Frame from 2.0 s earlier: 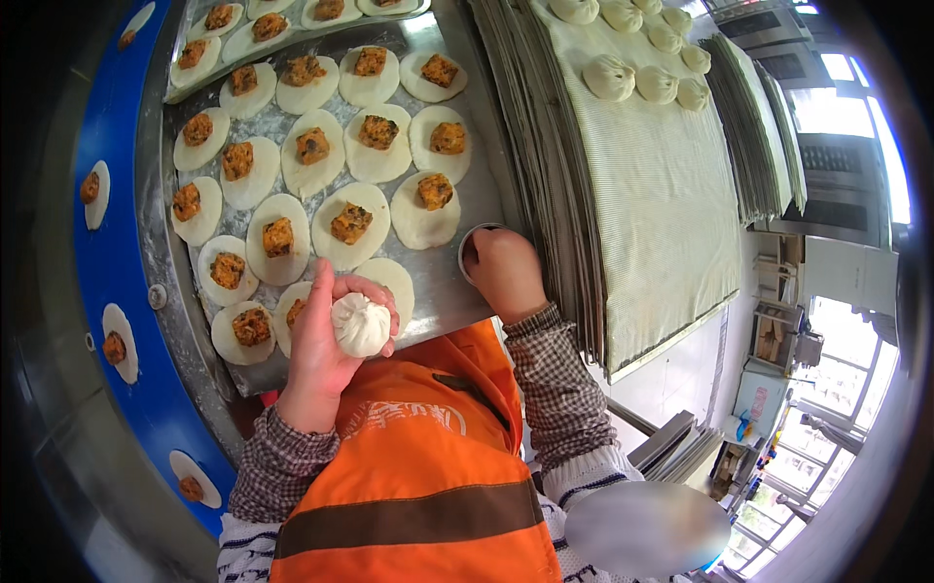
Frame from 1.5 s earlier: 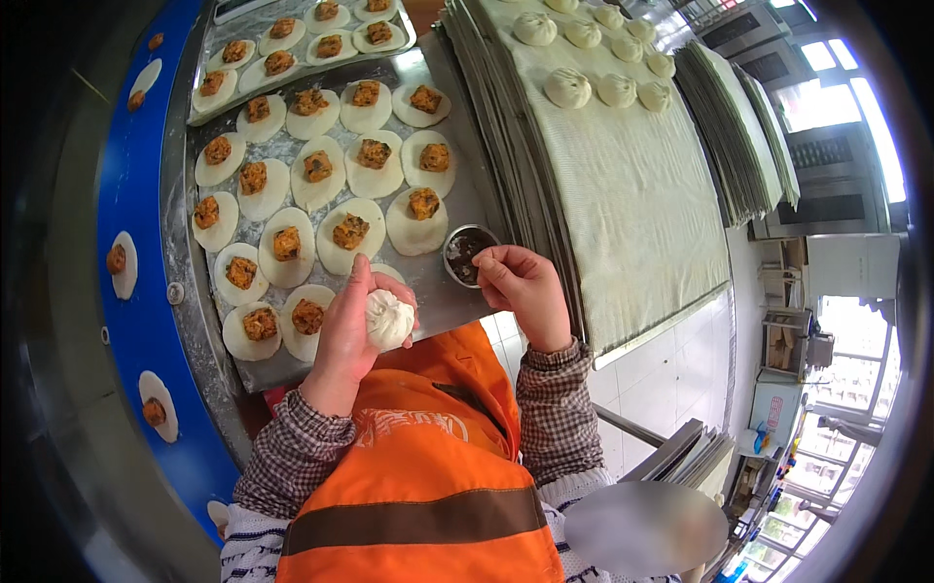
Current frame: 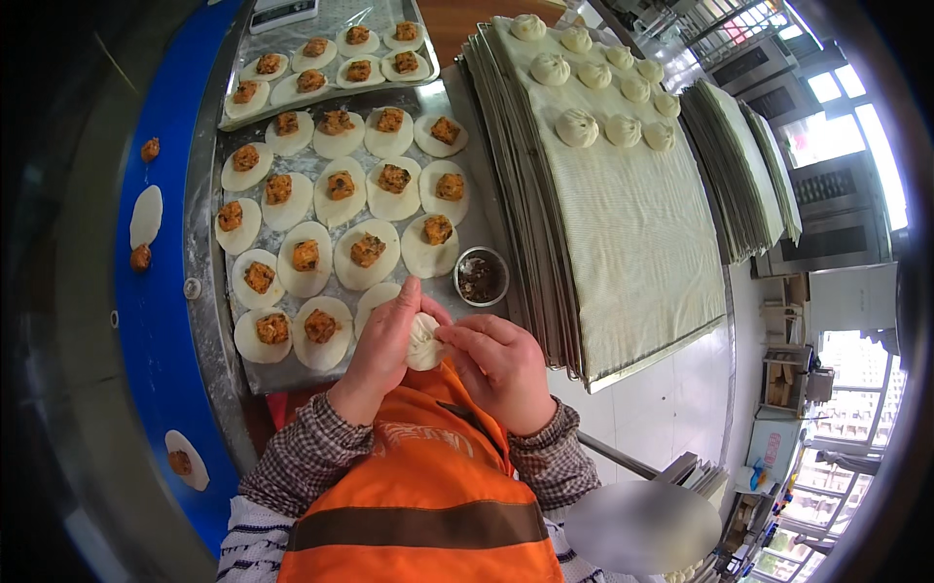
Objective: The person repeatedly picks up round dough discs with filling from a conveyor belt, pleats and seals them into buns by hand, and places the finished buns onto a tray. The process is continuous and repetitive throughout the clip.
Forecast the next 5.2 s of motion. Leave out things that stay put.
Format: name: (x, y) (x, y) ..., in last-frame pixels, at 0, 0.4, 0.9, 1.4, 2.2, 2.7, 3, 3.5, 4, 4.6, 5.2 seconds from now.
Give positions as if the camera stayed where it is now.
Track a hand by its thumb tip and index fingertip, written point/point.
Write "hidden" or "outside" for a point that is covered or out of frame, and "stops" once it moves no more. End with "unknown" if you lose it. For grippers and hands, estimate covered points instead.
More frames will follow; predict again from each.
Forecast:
pleated white bun: (423, 343) (423, 365) (555, 337) (699, 148) (685, 144) stops
dough disc with filling (bun): hidden hidden outside outside outside (153, 142) (141, 174) (134, 230) (186, 304) (317, 361) (338, 380)
left hand: (406, 277)/(443, 319) (398, 294)/(448, 315) (474, 254)/(519, 233) (300, 278)/(359, 289) (156, 212)/(187, 216) (161, 134)/(141, 164) (154, 160)/(155, 174) (149, 216)/(147, 220) (181, 296)/(216, 267) (344, 363)/(341, 329) (364, 385)/(369, 356)
right hand: (449, 352)/(447, 334) (441, 384)/(462, 349) (540, 356)/(554, 295) (685, 148)/(690, 139) (720, 193)/(717, 203) (512, 272)/(503, 251) (477, 275)/(467, 256) (429, 324)/(420, 307) (377, 345)/(371, 332) (372, 349)/(372, 335) (380, 361)/(375, 342)

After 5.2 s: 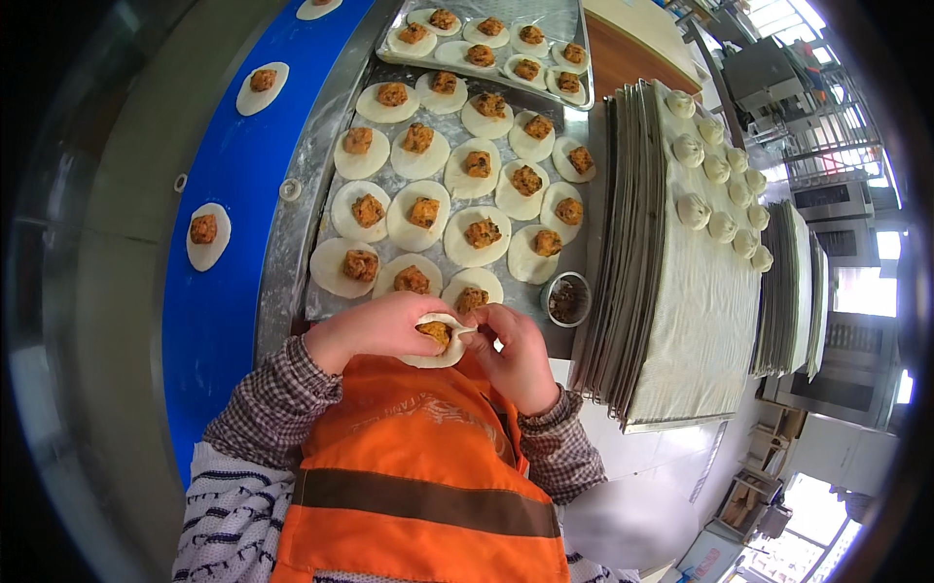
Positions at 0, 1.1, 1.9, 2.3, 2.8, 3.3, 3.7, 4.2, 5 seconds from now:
dough disc with filling (bun): (435, 340) (448, 319) (445, 323) (446, 320) (443, 325) (448, 324) (452, 312) (442, 320) (450, 335)
left hand: (442, 353)/(453, 329) (457, 326)/(472, 308) (448, 326)/(464, 307) (448, 321)/(463, 310) (442, 328)/(461, 311) (448, 325)/(460, 311) (442, 287)/(462, 290) (427, 273)/(451, 311) (455, 310)/(462, 316)

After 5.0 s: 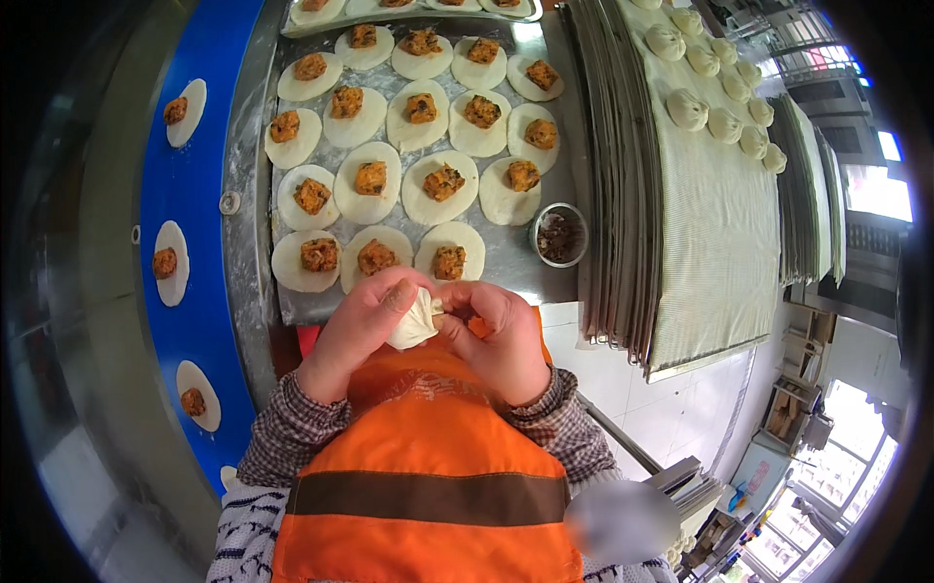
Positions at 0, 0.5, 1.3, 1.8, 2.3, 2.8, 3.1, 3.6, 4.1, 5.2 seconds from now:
dough disc with filling (bun): (416, 318) (420, 321) (437, 311) (448, 269) (464, 261) (531, 278) (530, 284) (604, 299) (698, 195) (700, 196)
dough disc with filling (bun): hidden hidden hidden hidden hidden outside outside outside outside (174, 172)
left hand: (416, 287)/(433, 287) (418, 267)/(444, 290) (432, 250)/(464, 287) (430, 213)/(467, 257) (455, 204)/(484, 247) (533, 213)/(550, 259) (532, 213)/(550, 262) (606, 205)/(627, 214) (372, 178)/(442, 202) (187, 165)/(178, 176)
right hand: (442, 322)/(445, 300) (445, 332)/(443, 315) (450, 335)/(450, 317) (551, 241)/(557, 234) (559, 240)/(562, 233) (558, 289)/(563, 271) (550, 300)/(567, 288) (585, 338)/(638, 264) (691, 212)/(708, 177) (670, 248)/(682, 209)

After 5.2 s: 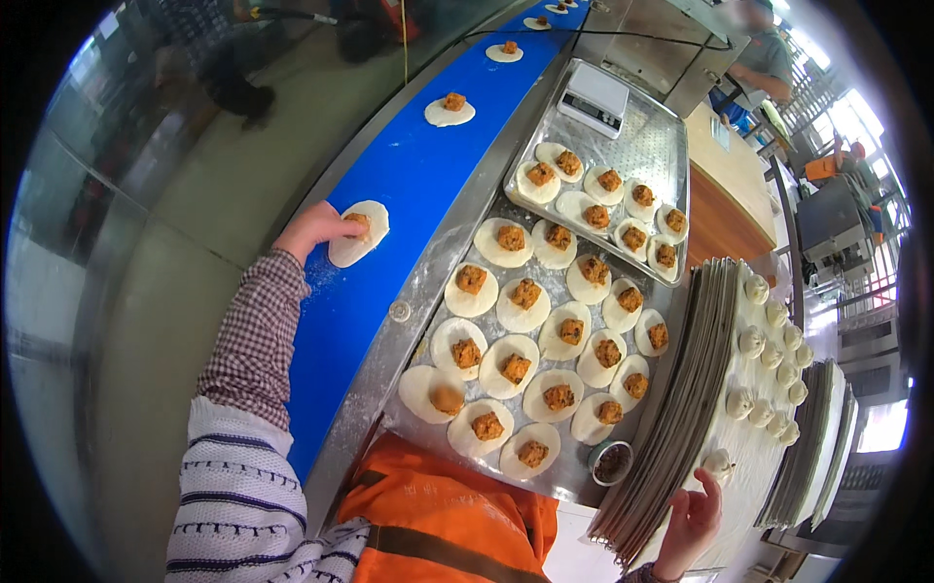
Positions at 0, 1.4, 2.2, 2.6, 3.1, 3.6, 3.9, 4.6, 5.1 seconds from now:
dough disc with filling (bun): (358, 233) (533, 516) (531, 498) (537, 497) (574, 515) (621, 537) (613, 538) (587, 531) (595, 523)
left hand: (363, 230)/(343, 224) (501, 472)/(512, 444) (512, 466)/(522, 445) (520, 467)/(531, 446) (544, 491)/(555, 475) (574, 500)/(586, 489) (561, 496)/(579, 484) (553, 483)/(568, 478) (559, 479)/(565, 469)
right hand: (681, 495)/(701, 472) (535, 470)/(535, 464) (532, 468)/(540, 460) (534, 471)/(540, 463) (562, 488)/(572, 477) (585, 508)/(594, 501) (572, 508)/(584, 500) (562, 501)/(574, 496) (557, 496)/(569, 484)

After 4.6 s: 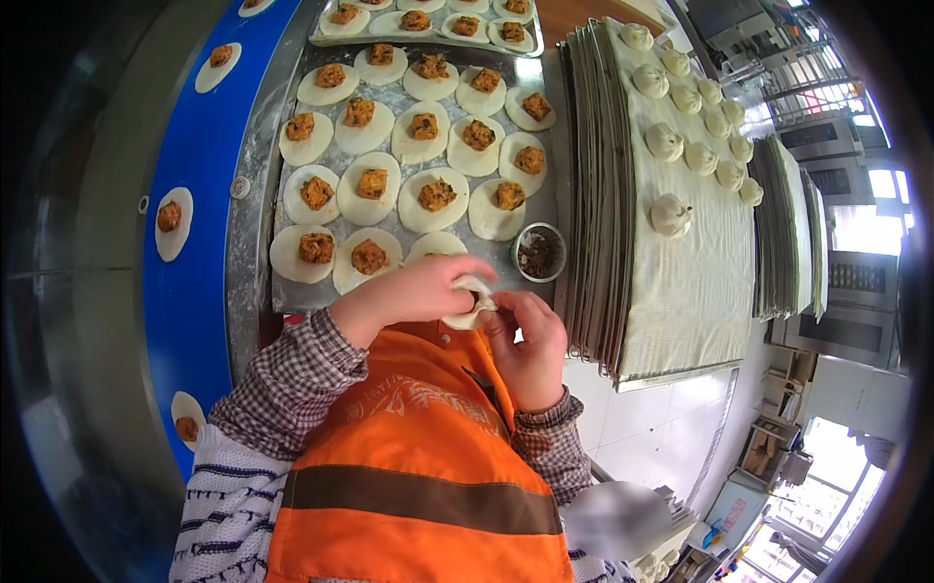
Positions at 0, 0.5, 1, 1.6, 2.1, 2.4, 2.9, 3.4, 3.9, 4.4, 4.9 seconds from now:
dough disc with filling (bun): (468, 302) (472, 292) (450, 277) (445, 285) (442, 297) (448, 301) (443, 301) (434, 306) (453, 289) (447, 258) (473, 281)
left hand: (470, 295)/(489, 285) (469, 285)/(475, 271) (438, 235)/(463, 261) (451, 264)/(467, 267) (457, 266)/(465, 276) (463, 286)/(473, 278) (448, 246)/(466, 270) (441, 242)/(458, 288) (449, 238)/(471, 282) (430, 209)/(465, 255) (472, 220)/(496, 273)
right hand: (488, 312)/(499, 300) (480, 307)/(485, 286) (469, 294)/(480, 274) (466, 302)/(476, 282) (465, 307)/(478, 290) (465, 315)/(469, 301) (464, 315)/(470, 295) (452, 330)/(458, 305) (505, 284)/(521, 269) (527, 282)/(530, 270) (514, 284)/(518, 272)

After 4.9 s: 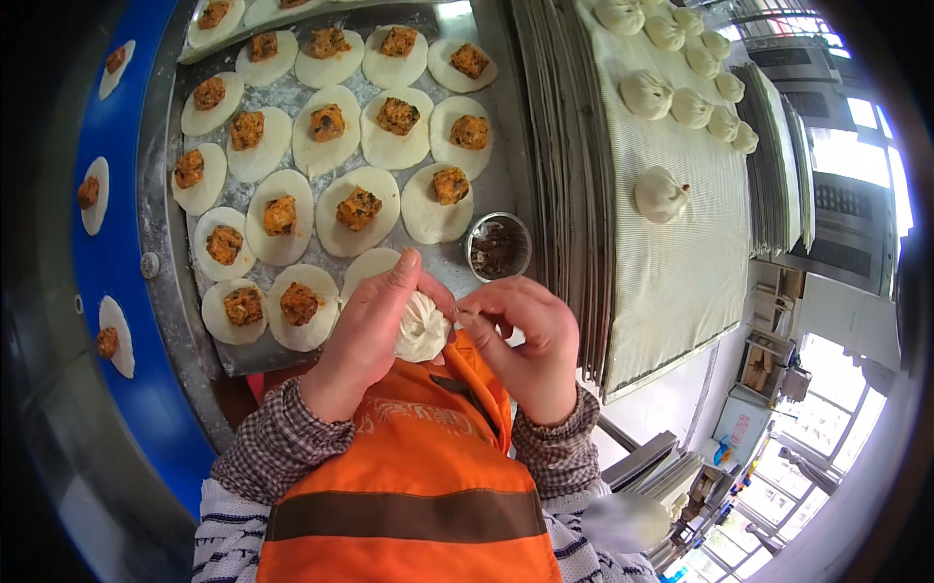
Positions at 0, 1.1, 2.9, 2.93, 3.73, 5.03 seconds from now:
dough disc with filling (bun): (419, 326) (535, 379) (703, 199) stops
dough disc with filling (bun): (115, 69) (115, 69) (177, 453) (176, 456) (315, 380) (344, 355)
left hand: (402, 248)/(445, 306) (536, 331)/(579, 272) (169, 455)/(164, 442) (163, 464)/(160, 445) (324, 390)/(319, 333) (344, 362)/(354, 314)
right hand: (469, 321)/(471, 307) (532, 414)/(581, 359) (466, 364)/(463, 331) (451, 372)/(442, 341) (347, 363)/(350, 352) (369, 349)/(369, 333)

